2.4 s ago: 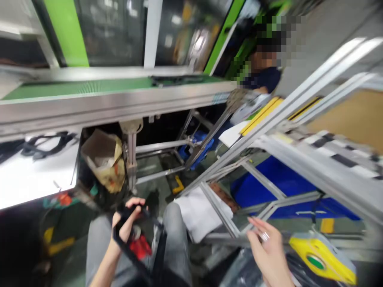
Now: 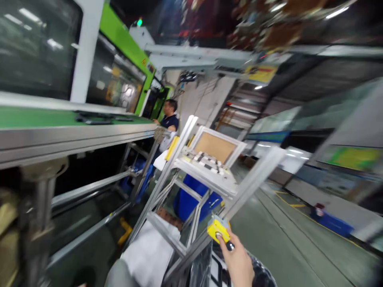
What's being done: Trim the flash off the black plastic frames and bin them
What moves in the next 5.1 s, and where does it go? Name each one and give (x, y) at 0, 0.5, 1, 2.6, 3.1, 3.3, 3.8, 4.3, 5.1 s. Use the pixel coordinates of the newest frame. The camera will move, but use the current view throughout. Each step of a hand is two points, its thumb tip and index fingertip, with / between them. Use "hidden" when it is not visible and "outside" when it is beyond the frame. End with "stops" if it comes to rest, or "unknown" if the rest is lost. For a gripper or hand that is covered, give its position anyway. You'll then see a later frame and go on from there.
right hand: (221, 238)/(228, 236) (147, 244)/(151, 244) outside outside unknown

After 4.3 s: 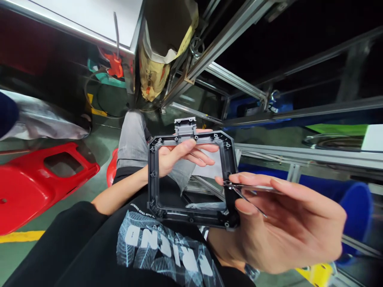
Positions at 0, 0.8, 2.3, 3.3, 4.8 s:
black plastic frame: (193, 177) (194, 171) (187, 156) (186, 160) (182, 192)
silver nail clipper: (250, 191) (267, 174) (230, 153) (226, 154) (238, 171)
left hand: (194, 140)/(215, 144) (196, 136)/(212, 141) (198, 134)/(191, 116) (198, 135)/(193, 116) (199, 149)/(208, 137)
right hand: (224, 184)/(285, 182) (270, 177)/(299, 163) (233, 148)/(240, 142) (234, 148)/(233, 144) (251, 166)/(252, 157)

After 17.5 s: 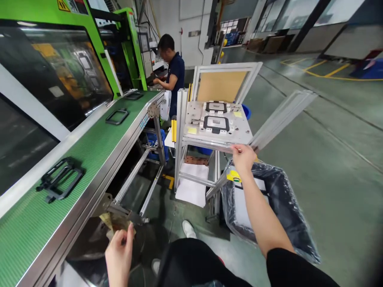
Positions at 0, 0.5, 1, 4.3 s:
stacked pair of black plastic frames: (61, 179) (65, 179) (69, 179) outside
left hand: (133, 227)/(130, 245) (67, 183)/(51, 177) (74, 190)/(67, 192) outside
right hand: (229, 144)/(233, 147) (231, 143)/(235, 146) (190, 230)/(189, 226) (136, 244)/(134, 246)

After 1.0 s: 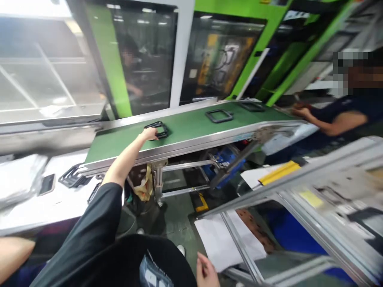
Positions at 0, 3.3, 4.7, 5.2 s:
stacked pair of black plastic frames: (157, 130) (105, 180) stops
left hand: (159, 139)/(155, 136) (105, 189)/(104, 184) unknown
right hand: (202, 258)/(200, 255) (158, 206)/(156, 205) unknown

